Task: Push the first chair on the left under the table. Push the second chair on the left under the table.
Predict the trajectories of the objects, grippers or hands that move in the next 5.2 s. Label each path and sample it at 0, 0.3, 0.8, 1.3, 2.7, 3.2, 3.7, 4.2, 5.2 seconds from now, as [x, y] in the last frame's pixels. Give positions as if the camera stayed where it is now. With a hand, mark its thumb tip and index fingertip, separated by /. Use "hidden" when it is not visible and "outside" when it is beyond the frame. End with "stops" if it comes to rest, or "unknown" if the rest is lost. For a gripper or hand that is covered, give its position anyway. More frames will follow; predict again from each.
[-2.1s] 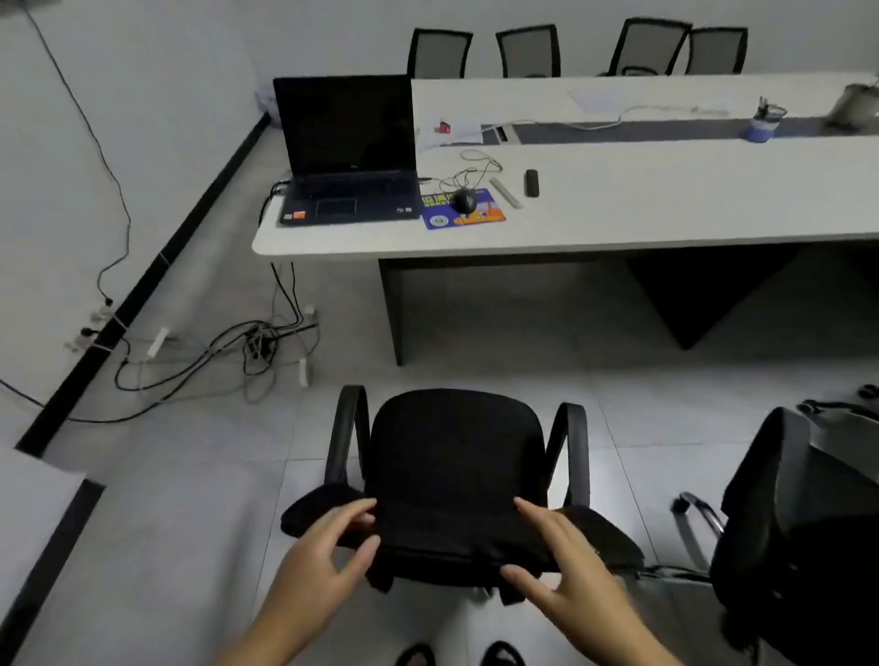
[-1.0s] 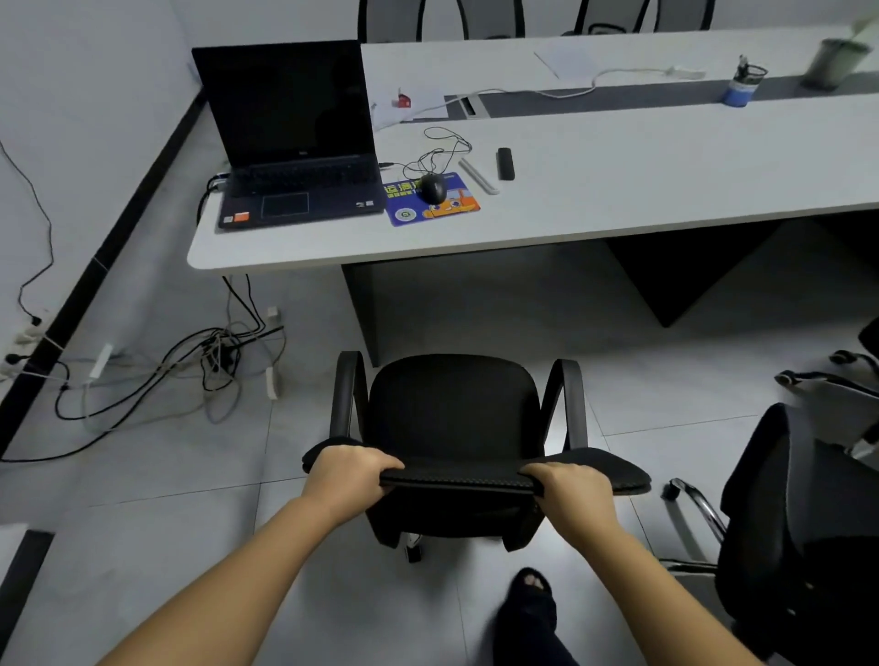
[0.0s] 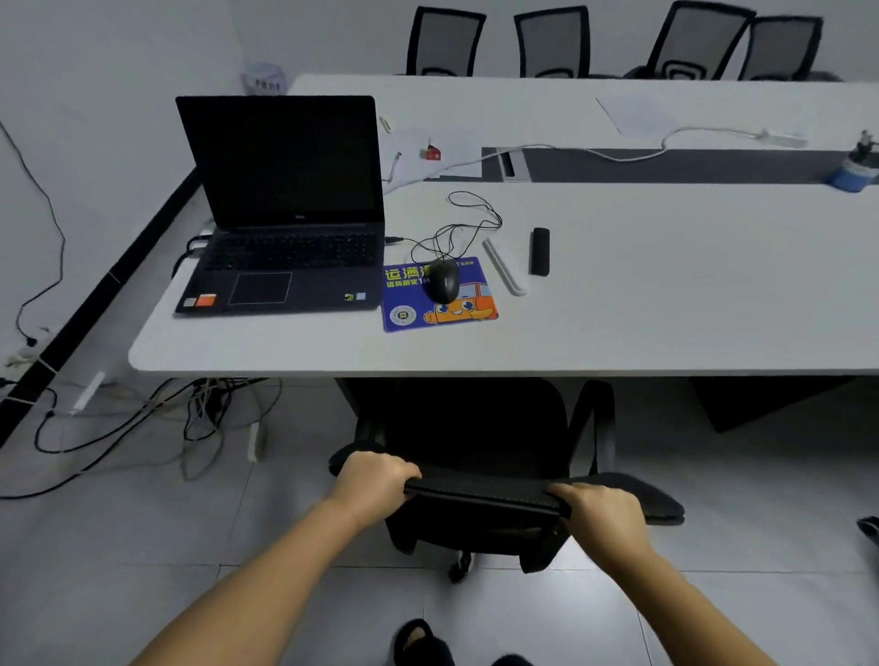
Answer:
black mesh office chair: [477, 474] [474, 440] [466, 428] [488, 433] stops
left hand: [402, 499]/[408, 497] [414, 418]/[412, 417] [399, 412]/[401, 412] [430, 407]/[427, 370] unknown
right hand: [570, 535]/[551, 506] [545, 427]/[528, 411] [542, 426]/[524, 406] [522, 424]/[534, 377] unknown

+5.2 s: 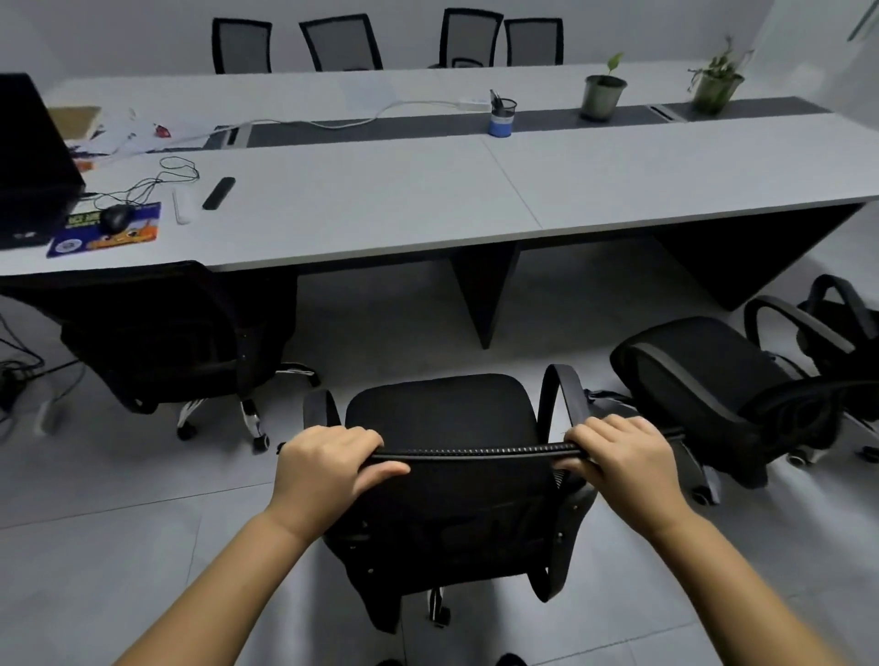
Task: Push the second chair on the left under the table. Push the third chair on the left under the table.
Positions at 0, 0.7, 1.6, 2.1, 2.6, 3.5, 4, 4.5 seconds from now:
black mesh office chair: [446, 474] [436, 370] [411, 290] [411, 285] [482, 279] stops
left hand: [407, 453]/[368, 453] [409, 300]/[371, 317] [372, 195]/[347, 220] [373, 201]/[354, 210] [385, 214]/[373, 196] [554, 330]/[572, 301] [820, 448]/[877, 426] outside
right hand: [554, 448]/[577, 443] [504, 298]/[522, 301] [448, 206]/[461, 209] [446, 204]/[457, 207] [469, 220]/[466, 200] [681, 406]/[700, 376] outside outside

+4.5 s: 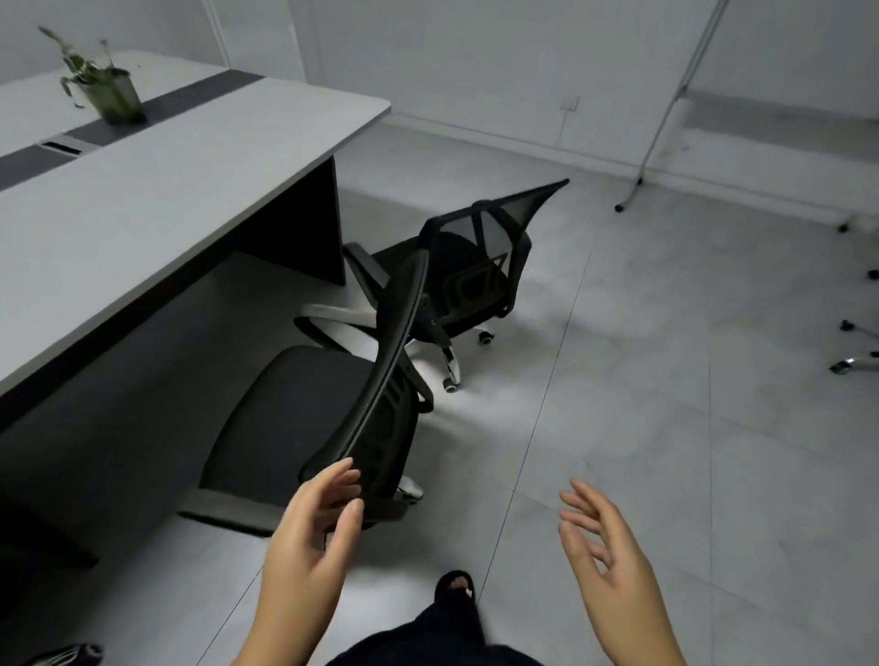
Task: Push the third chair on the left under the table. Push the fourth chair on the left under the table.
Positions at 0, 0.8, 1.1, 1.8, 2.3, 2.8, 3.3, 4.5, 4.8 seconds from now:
black mesh office chair: [323, 419] [343, 399] [338, 403] [219, 397] [138, 419] [111, 424] [101, 421] [161, 368] [161, 368]
left hand: [364, 513]/[369, 472] [398, 354]/[377, 376] [384, 352]/[365, 381] [173, 347]/[168, 378] [7, 372]/[0, 392] outside outside [251, 325]/[244, 302] [423, 315]/[417, 291]
right hand: [559, 531]/[563, 485] [429, 285]/[405, 283] [413, 308]/[402, 307] [240, 309]/[249, 305] [117, 333]/[126, 320] [60, 334]/[91, 326] [59, 329]/[46, 318] [386, 294]/[383, 266] [552, 281]/[549, 270]

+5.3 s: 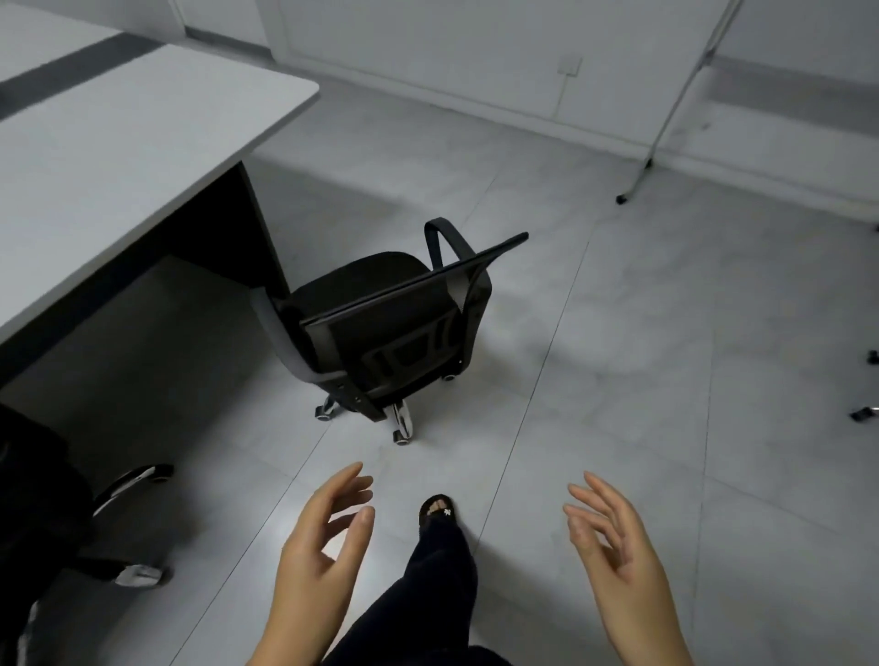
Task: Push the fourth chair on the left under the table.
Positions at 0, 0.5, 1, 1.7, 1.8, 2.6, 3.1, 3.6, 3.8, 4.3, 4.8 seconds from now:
black mesh office chair: [385, 330] [385, 330] [391, 319] [369, 329] [358, 330] [261, 335] [235, 332] [213, 338] [213, 339] [190, 341] [190, 341]
left hand: [369, 519]/[370, 469] [402, 291]/[401, 253] [423, 273]/[386, 287] [404, 286]/[385, 312] [389, 269]/[374, 307] [219, 275]/[204, 298] [145, 248]/[130, 274] [105, 242]/[92, 263] [105, 243]/[90, 265] [71, 182]/[55, 192] [118, 174]/[107, 169]
right hand: [567, 521]/[574, 481] [539, 281]/[543, 248] [486, 232]/[460, 244] [463, 239]/[455, 244] [448, 233]/[440, 238] [291, 225]/[293, 225] [217, 202]/[215, 205] [176, 192]/[177, 195] [175, 194]/[175, 197] [155, 139]/[135, 130] [238, 129]/[221, 106]

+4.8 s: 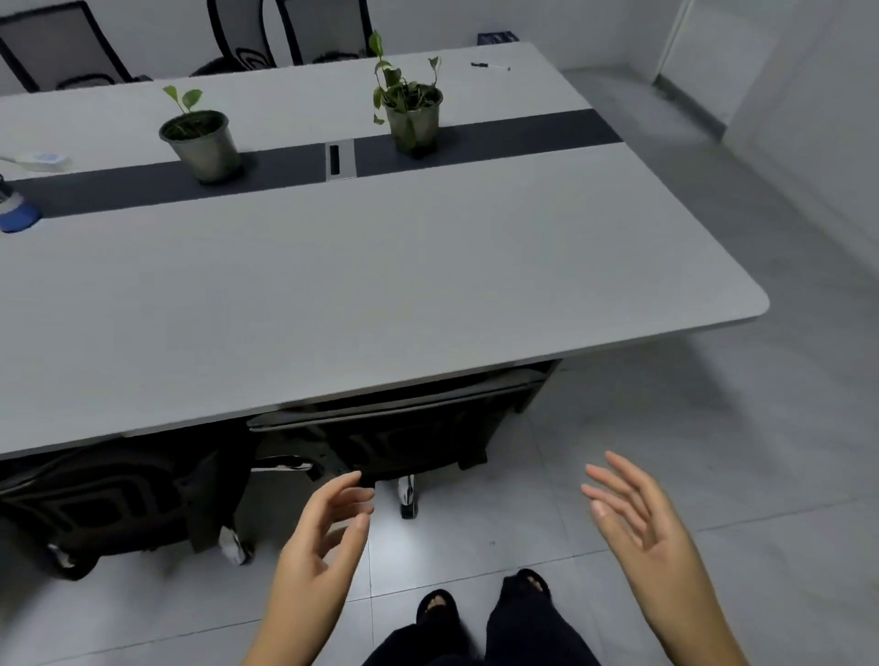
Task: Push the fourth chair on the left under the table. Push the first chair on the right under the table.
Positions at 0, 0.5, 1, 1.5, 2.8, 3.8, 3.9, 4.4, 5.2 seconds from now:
left hand: [366, 528]/[373, 482] [614, 556]/[621, 509] outside outside outside outside outside outside outside
right hand: [590, 507]/[597, 460] [803, 614]/[823, 559] outside outside outside outside outside outside outside

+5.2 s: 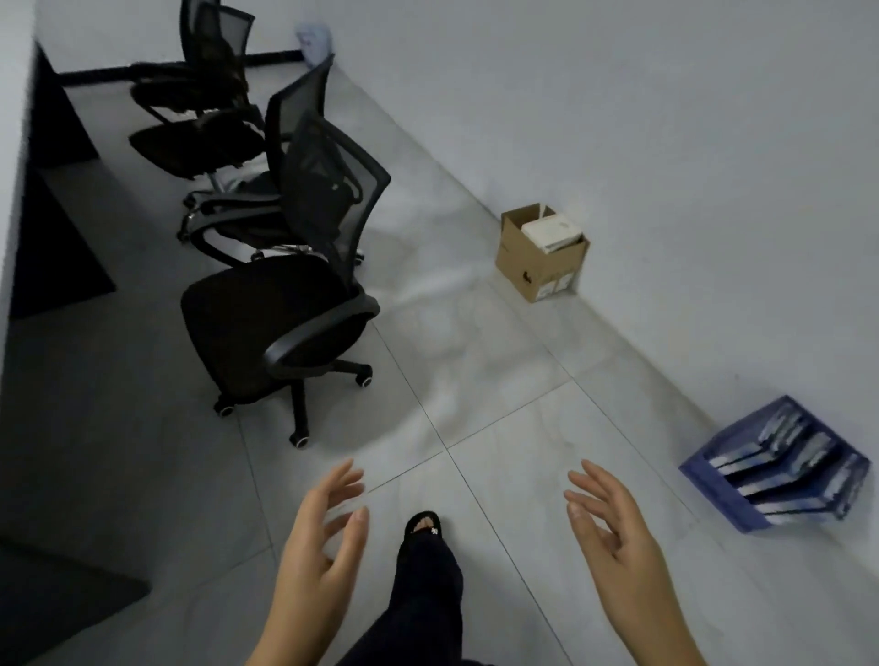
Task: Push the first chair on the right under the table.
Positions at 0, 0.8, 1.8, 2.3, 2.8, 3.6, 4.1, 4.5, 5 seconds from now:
black mesh office chair: [286, 288] [286, 288] [286, 288] [305, 256] [287, 280] [190, 334] [131, 372] [112, 388] [107, 383]
left hand: [374, 503]/[370, 463] [420, 168]/[408, 151] [327, 120]/[308, 116] [365, 137]/[357, 158] [359, 185]/[345, 181] [219, 244]/[204, 240] [102, 296]/[88, 294] [37, 316]/[25, 316] [44, 311]/[40, 310]
right hand: [567, 506]/[576, 464] [506, 157]/[500, 145] [325, 94]/[309, 87] [340, 127]/[323, 134] [315, 144]/[308, 155] [208, 191]/[196, 207] [113, 226]/[93, 243] [57, 242]/[44, 261] [56, 240]/[40, 257]

